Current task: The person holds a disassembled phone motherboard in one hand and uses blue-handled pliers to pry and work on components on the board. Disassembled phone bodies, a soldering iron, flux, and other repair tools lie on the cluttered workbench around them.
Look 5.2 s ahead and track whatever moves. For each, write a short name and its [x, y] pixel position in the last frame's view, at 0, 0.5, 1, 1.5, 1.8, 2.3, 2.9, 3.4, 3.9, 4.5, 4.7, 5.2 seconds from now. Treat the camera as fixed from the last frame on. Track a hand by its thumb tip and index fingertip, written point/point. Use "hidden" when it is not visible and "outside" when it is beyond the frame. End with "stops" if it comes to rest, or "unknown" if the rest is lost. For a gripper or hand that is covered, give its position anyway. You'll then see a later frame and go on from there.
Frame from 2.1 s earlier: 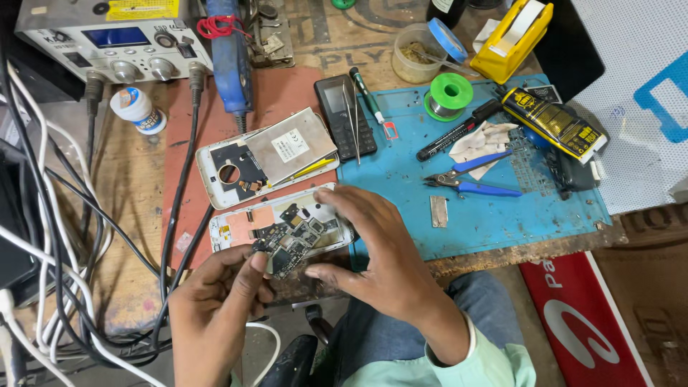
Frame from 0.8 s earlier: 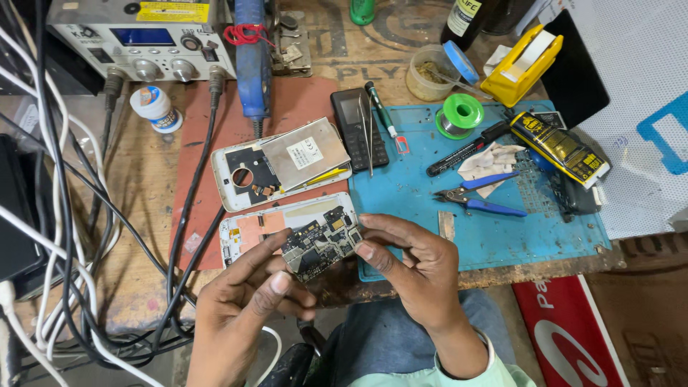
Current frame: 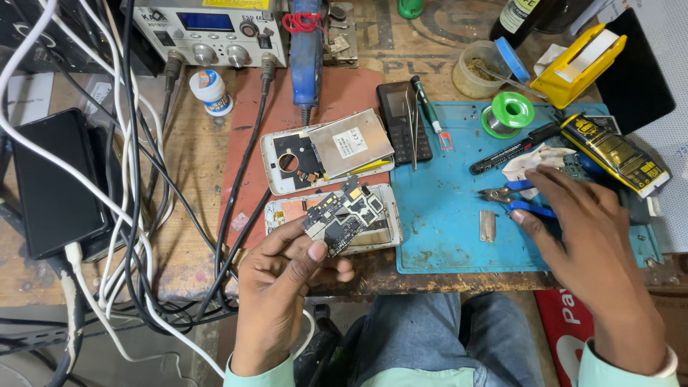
black phone motherboard: [343, 216] [343, 218] [347, 222] [323, 245] [332, 240] [345, 263] [288, 233] [291, 239] [290, 242] [291, 246] [287, 246] [296, 244]
blue-handled cutting pliers: [516, 197] [539, 188] [425, 198] [406, 207] [416, 196] [400, 199] [379, 265] [378, 266] [377, 267] stops
left hand: [314, 244]/[320, 217] [318, 250]/[321, 220] [325, 255]/[323, 222] [302, 285]/[312, 198] [263, 240]/[324, 204] [294, 248]/[359, 229] [268, 265]/[301, 203] [276, 270]/[303, 207] [280, 273]/[302, 209] [284, 286]/[308, 216] [275, 282]/[302, 213] [274, 276]/[311, 214]
right hand: [521, 218]/[534, 180] [571, 189]/[533, 179] [387, 217]/[392, 209] [366, 236]/[370, 223] [375, 229]/[383, 214] [372, 235]/[377, 213] [361, 292]/[377, 231] [364, 292]/[381, 231] [366, 293]/[384, 232] [366, 299]/[386, 248] [362, 293]/[382, 243] [374, 271]/[395, 240]

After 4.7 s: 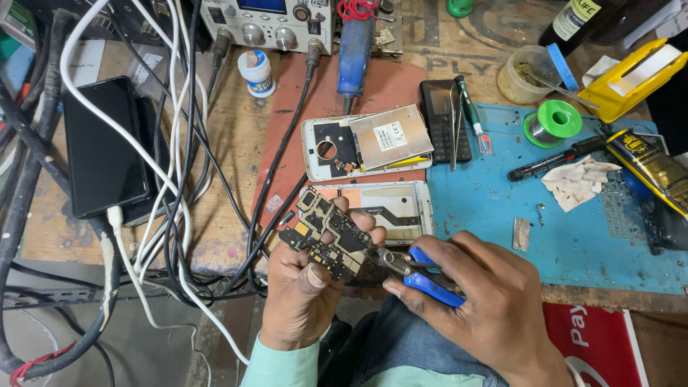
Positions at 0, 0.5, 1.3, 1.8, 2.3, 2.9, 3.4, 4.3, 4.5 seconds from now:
black phone motherboard: [328, 234] [336, 234] [317, 235] [316, 237] [309, 246] [311, 234] [311, 233] [317, 236] [311, 240]
blue-handled cutting pliers: [415, 271] [419, 270] [411, 273] [407, 276] [415, 293] [384, 328] [367, 318] [371, 310] [379, 306]
left hand: [318, 268]/[341, 204] [317, 261]/[350, 205] [302, 272]/[333, 206] [305, 272]/[329, 208] [291, 286]/[329, 210] [270, 253]/[332, 203] [267, 253]/[334, 206] [278, 270]/[341, 209] [286, 278]/[330, 206]
right hand: [395, 289]/[421, 241] [408, 269]/[434, 239] [390, 295]/[411, 234] [398, 280]/[422, 245] [394, 311]/[424, 283] [367, 378]/[354, 338] [349, 361]/[340, 334] [356, 356]/[367, 351] [335, 336]/[361, 322]

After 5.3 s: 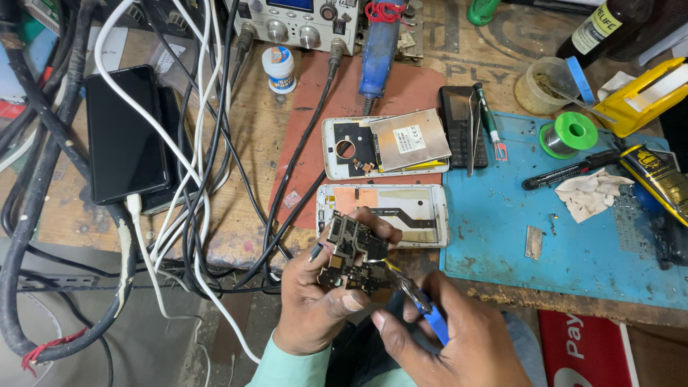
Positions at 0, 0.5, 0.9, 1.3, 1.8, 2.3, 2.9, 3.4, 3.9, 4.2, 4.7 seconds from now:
black phone motherboard: [355, 256] [347, 241] [344, 235] [354, 234] [365, 242] [367, 242] [374, 246] [378, 266] [375, 253] [377, 251] [379, 249]
blue-handled cutting pliers: [424, 306] [453, 309] [485, 293] [514, 261] [425, 267] [426, 269] [425, 269] [430, 288] [430, 272] [431, 269] [436, 269]
left hand: [358, 303]/[365, 217] [334, 279]/[361, 208] [315, 265]/[366, 206] [330, 263]/[372, 210] [349, 272]/[384, 221] [353, 275]/[386, 222] [361, 279]/[389, 224] [358, 292]/[396, 246] [359, 279]/[390, 229] [362, 277]/[392, 227] [358, 266]/[399, 233]
right hand: [383, 324]/[411, 306] [409, 330]/[421, 301] [468, 312]/[475, 289] [477, 276]/[488, 224] [425, 286]/[410, 223] [419, 273]/[439, 251] [425, 283]/[436, 235] [414, 309]/[426, 293] [425, 286]/[435, 241] [429, 279]/[440, 240] [425, 277]/[442, 253]

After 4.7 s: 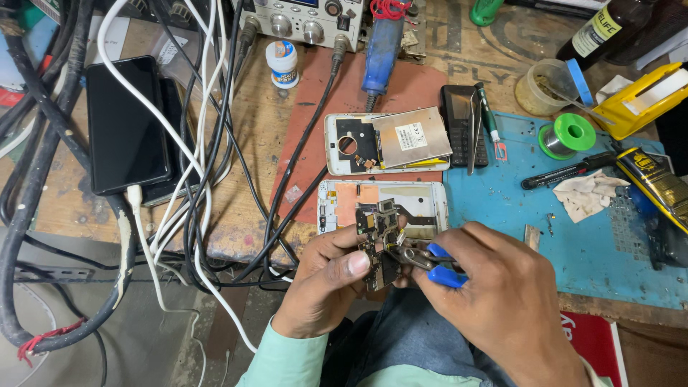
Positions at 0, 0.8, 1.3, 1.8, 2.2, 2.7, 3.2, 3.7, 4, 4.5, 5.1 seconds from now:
black phone motherboard: [380, 243] [349, 227] [359, 226] [365, 225] [373, 232] [379, 260] [378, 259] [384, 263] [384, 264] [387, 268] [387, 272]
blue-handled cutting pliers: [434, 264] [439, 320] [432, 323] [424, 304] [460, 300] [442, 293] [440, 292] [444, 293] stops
left hand: [359, 259]/[399, 229] [314, 235]/[364, 214] [325, 230]/[377, 206] [329, 226]/[380, 206] [346, 241]/[368, 181] [378, 305]/[391, 218] [383, 310]/[389, 221] [388, 312]/[391, 223] [389, 313]/[390, 225] [396, 317]/[394, 233] [401, 314]/[395, 234]
right hand: [424, 272]/[441, 248] [419, 333]/[423, 324] [421, 333]/[421, 338] [411, 314]/[405, 303] [437, 311]/[447, 269] [425, 308]/[444, 260] [424, 306]/[443, 264] [427, 307]/[450, 266] [426, 309]/[448, 269] [424, 313]/[444, 275] [423, 313]/[443, 276]

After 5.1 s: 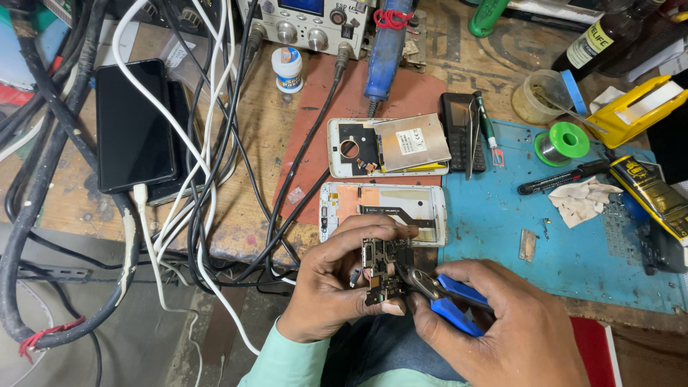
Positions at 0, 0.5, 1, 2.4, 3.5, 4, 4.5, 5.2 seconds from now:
black phone motherboard: [385, 270] [389, 275] [384, 269] [377, 258] [387, 288] [385, 282] [386, 293] [388, 291]
left hand: [398, 311]/[393, 233] [394, 310]/[392, 235] [397, 318]/[388, 231] [378, 295]/[378, 204] [364, 294]/[409, 240] [361, 278]/[410, 237] [370, 272]/[422, 261] [367, 290]/[415, 245]
right hand: [420, 312]/[440, 276] [428, 314]/[447, 277] [429, 308]/[449, 267] [445, 302]/[463, 259] [431, 320]/[433, 282] [443, 306]/[450, 259] [447, 308]/[451, 260] [436, 323]/[434, 293]

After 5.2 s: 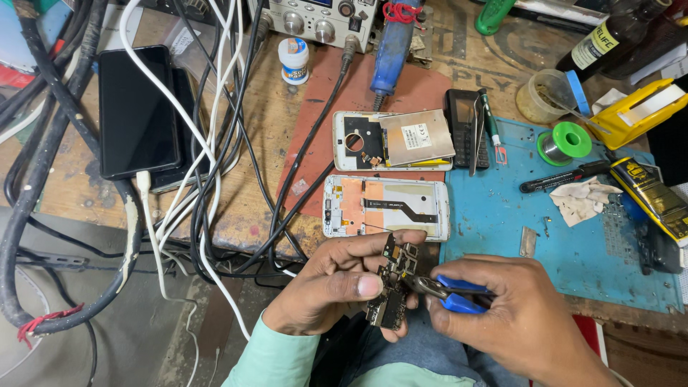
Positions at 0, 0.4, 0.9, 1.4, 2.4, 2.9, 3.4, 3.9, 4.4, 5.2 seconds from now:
black phone motherboard: [392, 283] [389, 281] [388, 288] [387, 289] [384, 290] [337, 256] [334, 249] [368, 270] [376, 288] [373, 278]
blue-handled cutting pliers: [447, 292] [448, 283] [446, 288] [448, 291] [452, 296] [460, 306] [415, 313] [460, 324] [453, 301] [448, 287]
left hand: [372, 280]/[419, 238] [370, 262]/[419, 245] [374, 256]/[422, 264] [375, 256]/[420, 270] [359, 284]/[416, 249] [304, 250]/[365, 196] [300, 246]/[357, 188] [335, 274]/[388, 209] [340, 296]/[401, 233] [344, 283]/[399, 230]
right hand: [437, 316]/[435, 287] [444, 302]/[451, 252] [449, 306]/[450, 257] [447, 307]/[453, 262] [433, 315]/[428, 297] [440, 323]/[445, 298] [400, 322]/[409, 310] [443, 332]/[452, 294] [441, 309]/[460, 265] [449, 301]/[463, 254]

